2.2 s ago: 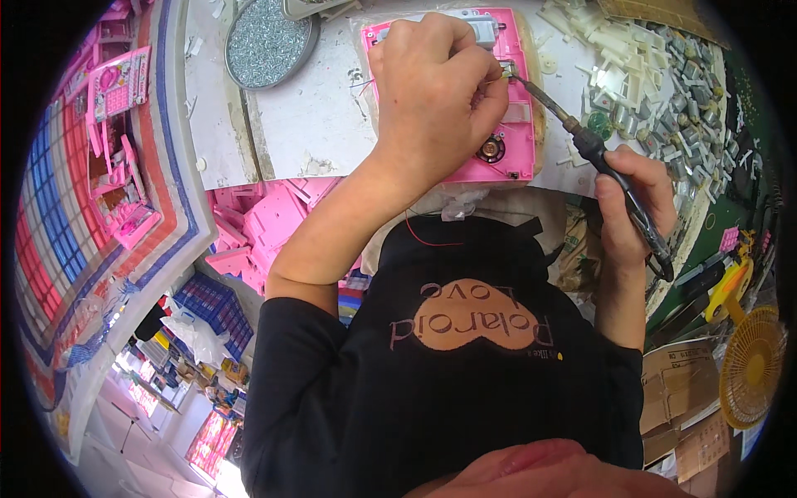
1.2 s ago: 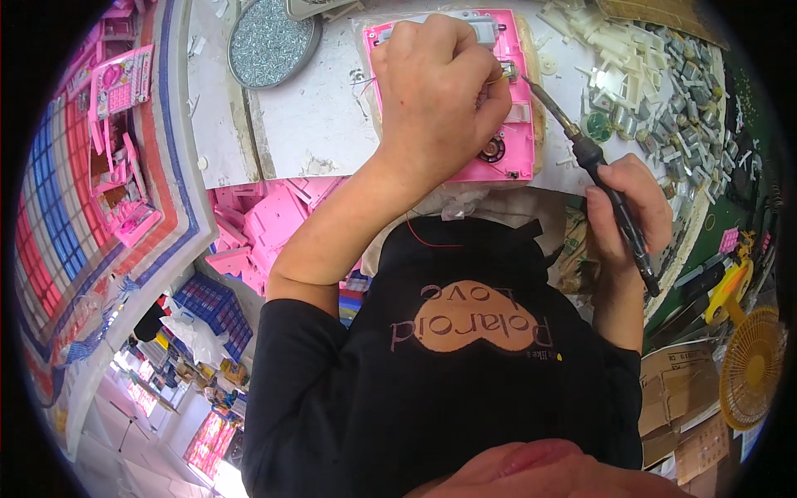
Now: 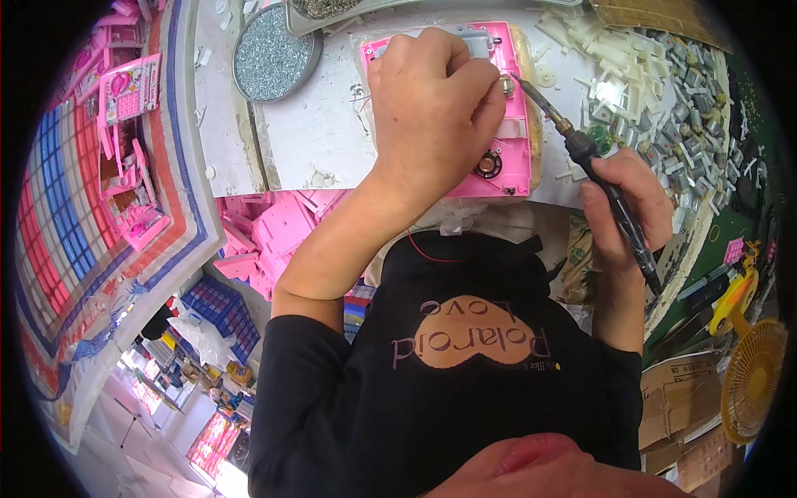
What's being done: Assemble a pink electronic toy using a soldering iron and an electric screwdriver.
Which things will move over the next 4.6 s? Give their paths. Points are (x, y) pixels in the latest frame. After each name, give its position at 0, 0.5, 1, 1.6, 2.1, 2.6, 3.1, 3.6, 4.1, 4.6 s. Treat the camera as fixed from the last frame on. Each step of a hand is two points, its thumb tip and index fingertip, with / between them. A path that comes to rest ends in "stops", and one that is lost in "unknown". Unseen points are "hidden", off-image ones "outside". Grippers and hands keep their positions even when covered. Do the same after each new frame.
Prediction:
black soldering iron: (585, 154) (576, 151) (590, 154) (583, 150) (601, 152) (614, 147) (513, 12) outside outside (486, 46)
blue and red wire pair: hidden hidden hidden hidden hidden (409, 87) (419, 76) (448, 60) (452, 61) (456, 69)
left hand: (487, 87)/(488, 77) (490, 87)/(488, 84) (491, 87)/(483, 90) (490, 87)/(479, 94) (489, 89)/(490, 80) (397, 125)/(382, 110) (446, 72)/(441, 68) (446, 74)/(440, 67) (451, 73)/(444, 66) (447, 73)/(438, 78)
right hand: (579, 180)/(599, 158) (574, 176)/(592, 156) (586, 181)/(606, 159) (583, 177)/(599, 155) (598, 182)/(617, 159) (613, 178)/(633, 156) (499, 95)/(521, 19) (466, 61)/outside (464, 62)/outside (476, 109)/(477, 64)

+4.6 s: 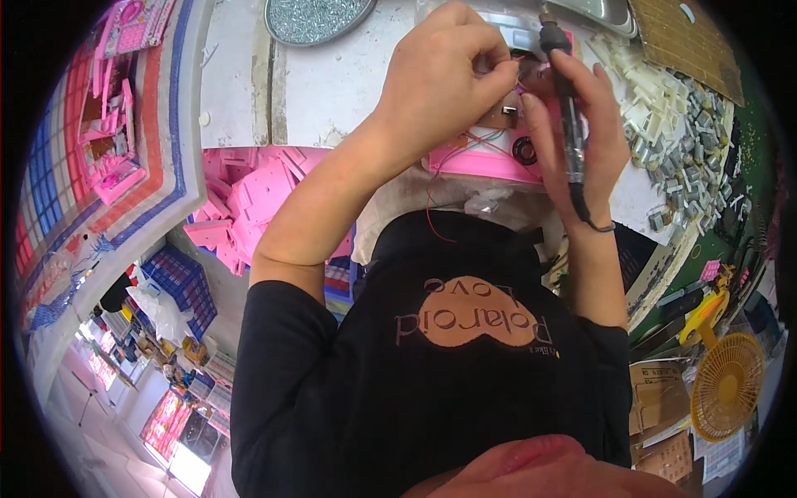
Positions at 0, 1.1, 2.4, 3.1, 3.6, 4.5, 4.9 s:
black soldering iron: (557, 47) (584, 134) (587, 121) (618, 151) (654, 127) (634, 204) (603, 192)
blue and red wire pair: (513, 59) (500, 53) (507, 52) (497, 53) (489, 54) stops
left hand: (507, 60)/(495, 62) (499, 59)/(489, 60) (504, 60)/(492, 59) (503, 60)/(491, 57) (537, 128)/(543, 119) (521, 132)/(524, 122) (522, 130)/(521, 121)
right hand: (526, 99)/(550, 61) (573, 144)/(591, 136) (581, 137)/(596, 119) (612, 166)/(635, 154) (624, 161)/(657, 127) (635, 218)/(648, 195) (605, 202)/(611, 183)

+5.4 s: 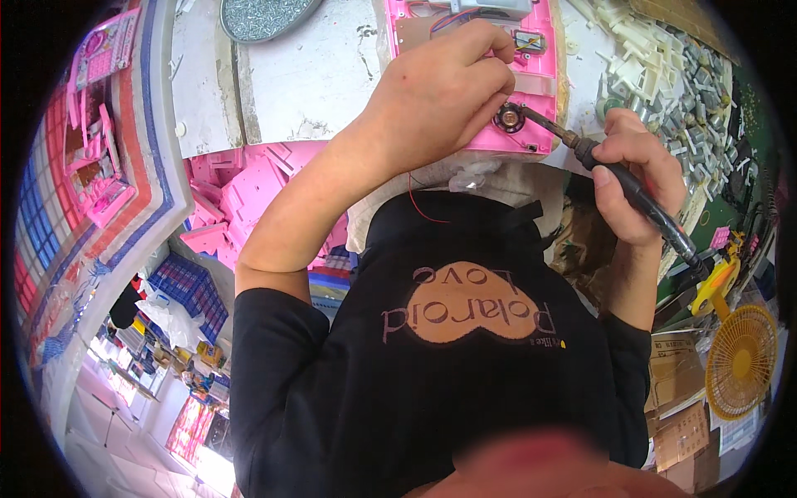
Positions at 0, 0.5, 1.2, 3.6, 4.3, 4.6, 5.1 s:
black soldering iron: (593, 154) (599, 164) (621, 165) (762, 268) hidden hidden hidden
right hand: (596, 170)/(600, 149) (598, 179)/(609, 160) (623, 181)/(631, 158) (762, 286)/(765, 283) (747, 220)/(748, 210) (529, 135)/(545, 124) (546, 44)/(562, 45)

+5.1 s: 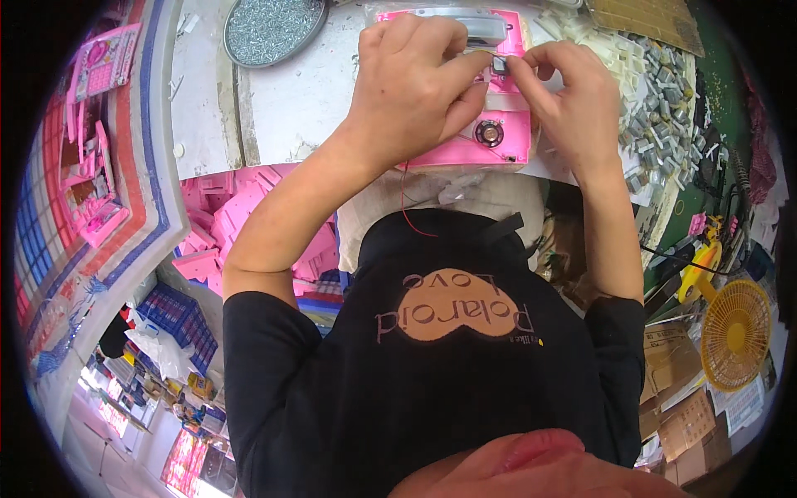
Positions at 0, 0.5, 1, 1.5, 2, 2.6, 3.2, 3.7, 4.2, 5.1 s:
left hand: (475, 83)/(484, 66) (475, 85)/(495, 65) (479, 87)/(485, 70) (461, 93)/(470, 79) (432, 99)/(449, 85) (434, 116)/(446, 100) (465, 90)/(475, 73) (481, 64)/(486, 59) (516, 62)/(523, 46) (628, 363)/(669, 347)
right hand: (519, 64)/(532, 64) (507, 61)/(532, 60) (515, 64)/(529, 61) (555, 63)/(562, 60) unknown

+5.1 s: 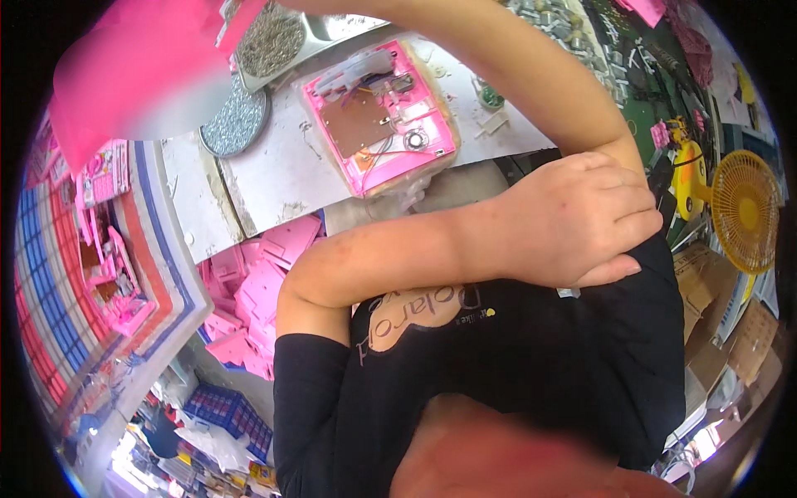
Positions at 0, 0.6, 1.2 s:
pink plastic back cover: (143, 68) (308, 110) (479, 11)
left hand: (623, 269)/(651, 227) (229, 136)/(289, 105) (406, 121)/(385, 95)
right hand: outside/(223, 11) (315, 19)/(277, 8) (542, 5)/outside

